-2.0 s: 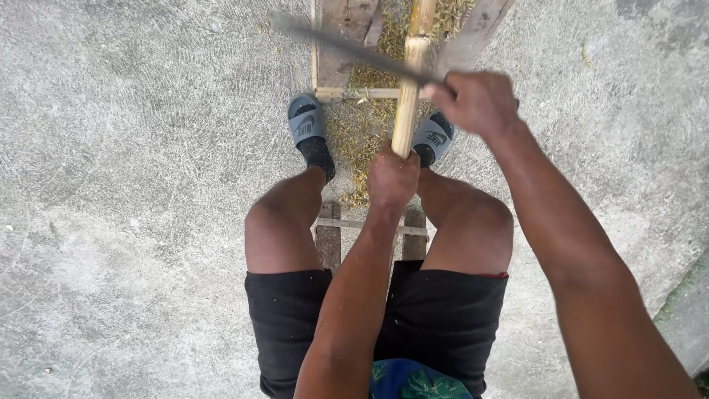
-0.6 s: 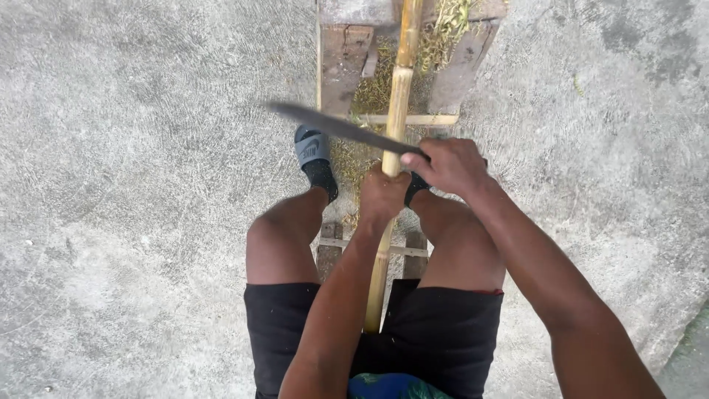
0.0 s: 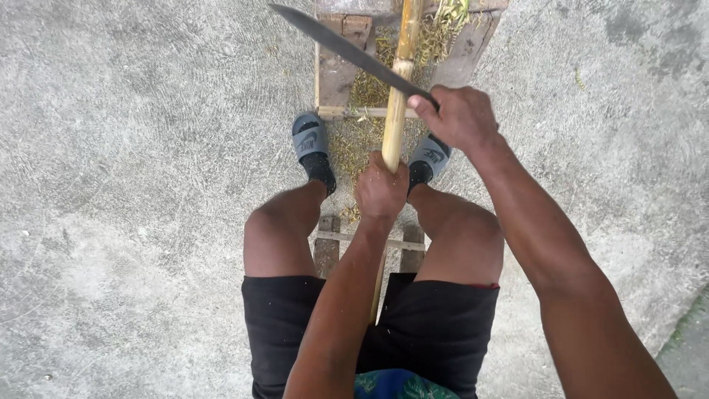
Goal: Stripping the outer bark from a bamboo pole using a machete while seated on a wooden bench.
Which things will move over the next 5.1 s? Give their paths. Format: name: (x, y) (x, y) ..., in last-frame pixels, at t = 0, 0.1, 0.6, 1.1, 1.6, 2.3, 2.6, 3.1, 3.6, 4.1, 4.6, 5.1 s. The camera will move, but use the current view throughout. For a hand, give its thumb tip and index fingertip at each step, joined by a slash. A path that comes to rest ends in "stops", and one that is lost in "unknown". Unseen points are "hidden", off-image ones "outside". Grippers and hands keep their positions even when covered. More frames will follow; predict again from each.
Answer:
machete: (377, 69) (370, 139) (376, 107) (382, 76) (372, 127) (367, 139) (364, 145) (369, 108) (375, 76) (367, 133) (423, 43) (381, 135)
left hand: (401, 160)/(385, 161) (402, 161)/(384, 156) (402, 163)/(386, 161) (403, 162)/(387, 162) (404, 163)/(386, 161) (405, 166)/(387, 161) (407, 166)/(385, 156) (400, 165)/(386, 165) (402, 166)/(388, 166) (412, 171)/(403, 171) (408, 166)/(392, 168) (408, 165)/(395, 164)
right hand: (407, 105)/(433, 119) (401, 135)/(431, 143) (404, 125)/(439, 137) (411, 102)/(444, 119) (406, 141)/(437, 144) (401, 154)/(432, 155) (403, 145)/(426, 155) (403, 144)/(426, 148) (410, 105)/(435, 119) (402, 145)/(427, 143) (434, 88)/(458, 107) (419, 127)/(444, 141)

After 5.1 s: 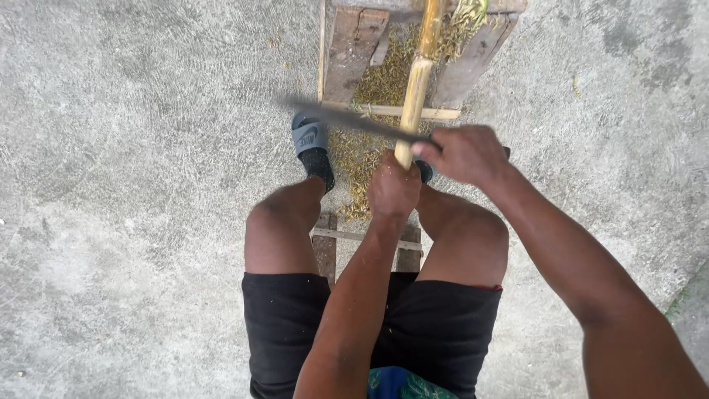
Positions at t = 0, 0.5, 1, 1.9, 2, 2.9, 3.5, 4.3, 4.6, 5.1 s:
machete: (385, 131) (396, 107) (408, 61) (407, 54) (406, 53) (393, 112) (420, 64) (400, 77) (439, 40) (391, 157)
left hand: (412, 162)/(399, 161) (413, 165)/(397, 161) (417, 165)/(400, 162) (422, 167)/(411, 167) (424, 190)/(413, 199) (413, 190)/(409, 195) (412, 185)/(402, 185) stops
right hand: (425, 124)/(448, 140) (428, 128)/(455, 138) (432, 95)/(462, 111) (435, 84)/(458, 109) (431, 88)/(454, 112) (428, 119)/(455, 130) (445, 101)/(467, 124) (431, 111)/(456, 128) (450, 69)/(472, 96) (419, 149)/(449, 161)

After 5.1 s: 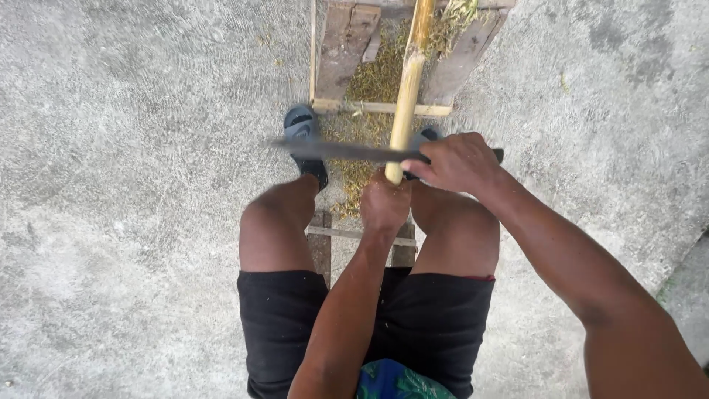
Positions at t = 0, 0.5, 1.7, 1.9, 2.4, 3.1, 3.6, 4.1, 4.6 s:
machete: (382, 154) (376, 149) (419, 50) (385, 142) (428, 44) (374, 103) (376, 165) (433, 38) (378, 144)
right hand: (410, 145)/(439, 156) (400, 164)/(438, 165) (432, 76)/(462, 100) (405, 152)/(442, 155) (440, 75)/(457, 101) (410, 130)/(433, 142) (409, 160)/(440, 165) (438, 85)/(458, 108) (414, 137)/(443, 153)

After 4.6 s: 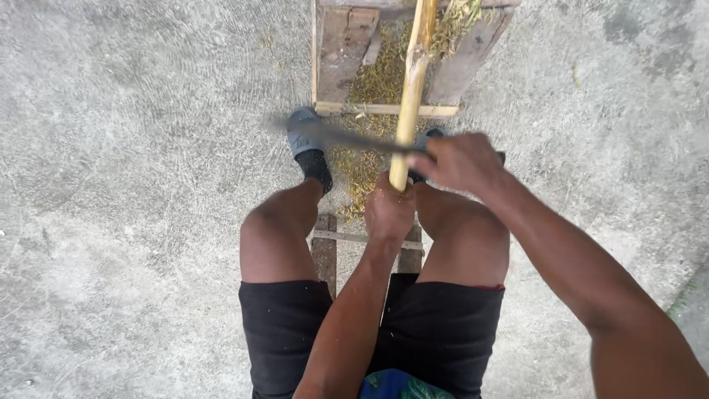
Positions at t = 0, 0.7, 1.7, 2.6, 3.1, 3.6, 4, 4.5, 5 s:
machete: (379, 145) (372, 160) (385, 158) (374, 179) (388, 160) (393, 112) (391, 164) (398, 140) (399, 128)
bamboo pole: (404, 140) (403, 143) (406, 150) (406, 152) (404, 152) (406, 157) (408, 151) (411, 152) (416, 157)
left hand: (409, 181)/(396, 178) (410, 182)/(398, 182) (403, 236)/(389, 231) (409, 230)/(393, 227) (410, 235)/(405, 229) (412, 233)/(400, 227) (412, 233)/(394, 234) (414, 246)/(393, 240) (411, 253)/(407, 242)
right hand: (415, 138)/(445, 153) (412, 159)/(440, 160) (416, 178)/(440, 188) (413, 185)/(433, 190) (416, 171)/(441, 177) (426, 151)/(452, 164) (417, 174)/(441, 178) (427, 180)/(449, 190) (429, 169)/(445, 183)

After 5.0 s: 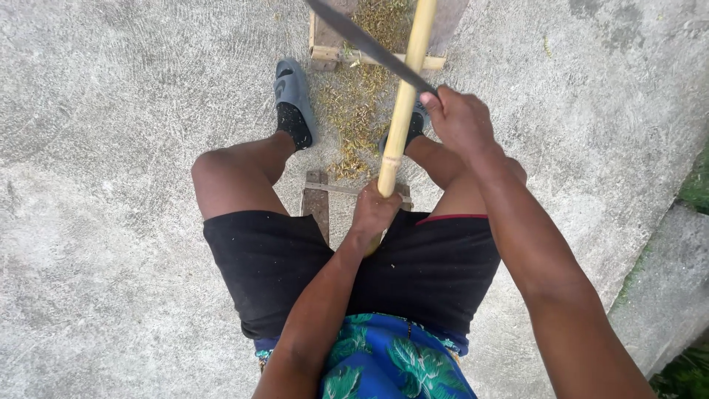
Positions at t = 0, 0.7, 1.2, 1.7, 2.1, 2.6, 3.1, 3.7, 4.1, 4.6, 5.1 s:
machete: (390, 61) (384, 90) (393, 64) (373, 156) (371, 154) (384, 129) (409, 68) (385, 119) (390, 90) (376, 119) (387, 99)
left hand: (398, 196)/(394, 189) (405, 203)/(399, 203) (401, 196)/(400, 199) (406, 203)/(399, 206) (404, 195)/(397, 202) (398, 197)/(398, 198) (399, 197)/(395, 199) (406, 197)/(390, 191) stops
right hand: (418, 102)/(432, 120) (416, 124)/(438, 139) (421, 111)/(438, 129) (396, 152)/(417, 157) (402, 153)/(418, 160) (412, 146)/(432, 158) (431, 110)/(446, 124) (410, 133)/(428, 147) (425, 115)/(445, 130) (411, 118)/(432, 130) (416, 110)/(439, 118)

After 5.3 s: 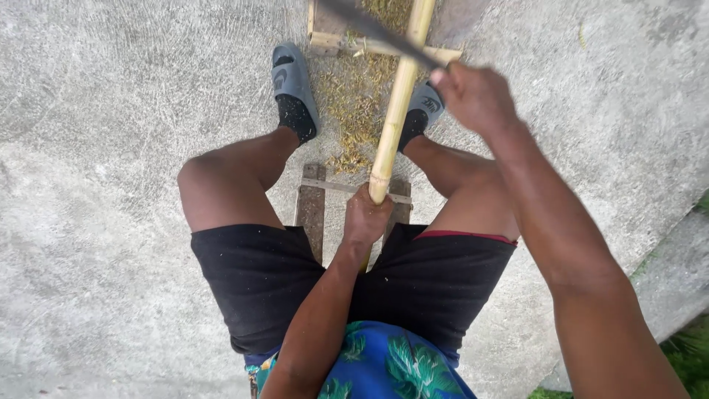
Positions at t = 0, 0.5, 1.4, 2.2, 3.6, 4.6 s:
machete: (399, 42) (393, 78) (399, 70) (552, 27) outside outside
bamboo pole: (400, 100) (399, 102) (400, 95) (417, 77) (411, 71) (407, 81)
left hand: (388, 199)/(383, 196) (388, 199)/(383, 192) (388, 202)/(384, 191) (433, 84)/(417, 79) (415, 88)/(397, 82) (415, 93)/(396, 83)
right hand: (432, 79)/(452, 97) (425, 107)/(441, 124) (430, 98)/(444, 114) (535, 97)/(521, 107) (488, 18)/(502, 30) (462, 40)/(471, 49)

